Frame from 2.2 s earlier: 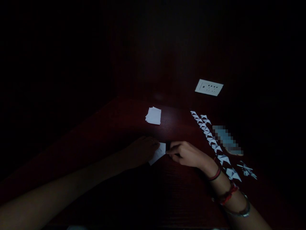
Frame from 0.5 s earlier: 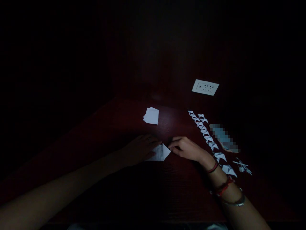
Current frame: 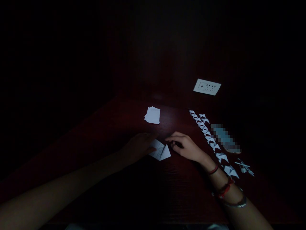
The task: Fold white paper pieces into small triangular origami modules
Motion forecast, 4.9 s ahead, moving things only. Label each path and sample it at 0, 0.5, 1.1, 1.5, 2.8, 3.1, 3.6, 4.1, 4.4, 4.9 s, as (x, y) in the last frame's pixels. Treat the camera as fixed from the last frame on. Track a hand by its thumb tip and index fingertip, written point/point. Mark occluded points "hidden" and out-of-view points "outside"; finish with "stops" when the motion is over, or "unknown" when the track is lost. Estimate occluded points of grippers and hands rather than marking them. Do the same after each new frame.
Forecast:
folded white paper piece: (160, 150) (162, 154) (163, 151) (164, 151) (163, 151) (165, 147) (166, 149) (166, 151) stops
left hand: (155, 148)/(158, 135) (156, 159)/(161, 154) (154, 153)/(162, 150) (156, 152)/(162, 149) (154, 149)/(153, 145) (162, 162)/(164, 153) (154, 158)/(162, 153) (154, 156)/(163, 153) stops
right hand: (173, 146)/(164, 142) (170, 153)/(167, 152) (170, 149)/(164, 148) (168, 152)/(162, 148) (169, 153)/(170, 150) (168, 152)/(173, 151) (169, 143)/(167, 134) (170, 146)/(165, 144) (173, 147)/(164, 148) (170, 149)/(161, 147)

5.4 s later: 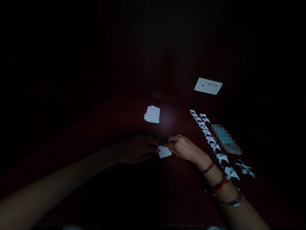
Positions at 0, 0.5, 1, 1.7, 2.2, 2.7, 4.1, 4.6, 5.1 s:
folded white paper piece: (164, 151) (164, 151) (164, 151) (162, 149) (163, 148) (159, 146) (163, 147) (162, 148) (161, 148)
left hand: (152, 155)/(162, 153) (152, 155)/(162, 153) (151, 154)/(161, 152) (150, 152)/(160, 151) (152, 152)/(161, 151) (158, 145)/(160, 138) (156, 146)/(160, 145) stops
right hand: (170, 148)/(161, 147) (174, 145)/(165, 143) (170, 148)/(163, 147) (169, 149)/(165, 147) (170, 147)/(166, 146) (170, 137)/(169, 141) (169, 139)/(170, 132) (168, 142)/(167, 134) (165, 146)/(161, 142)

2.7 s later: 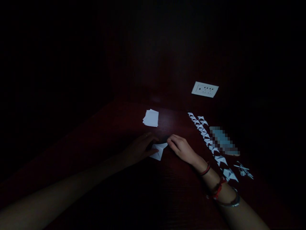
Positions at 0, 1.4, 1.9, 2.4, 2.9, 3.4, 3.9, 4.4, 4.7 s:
folded white paper piece: (158, 151) (162, 151) (161, 153) (160, 153) (159, 158) (159, 160) (162, 161) (162, 159) (160, 143)
left hand: (158, 149)/(159, 142) (156, 151)/(159, 149) (155, 153)/(161, 151) (155, 152)/(159, 150) (154, 156)/(159, 153) (157, 150)/(158, 149) (158, 153)/(158, 157) (159, 152)/(158, 155) (156, 148)/(158, 141)
right hand: (169, 141)/(168, 146) (169, 143)/(168, 136) (167, 146)/(166, 138) (164, 151)/(160, 147) (165, 155)/(160, 152) (164, 156)/(159, 153) (166, 157)/(162, 155) (168, 152)/(162, 153) (169, 149)/(161, 149)

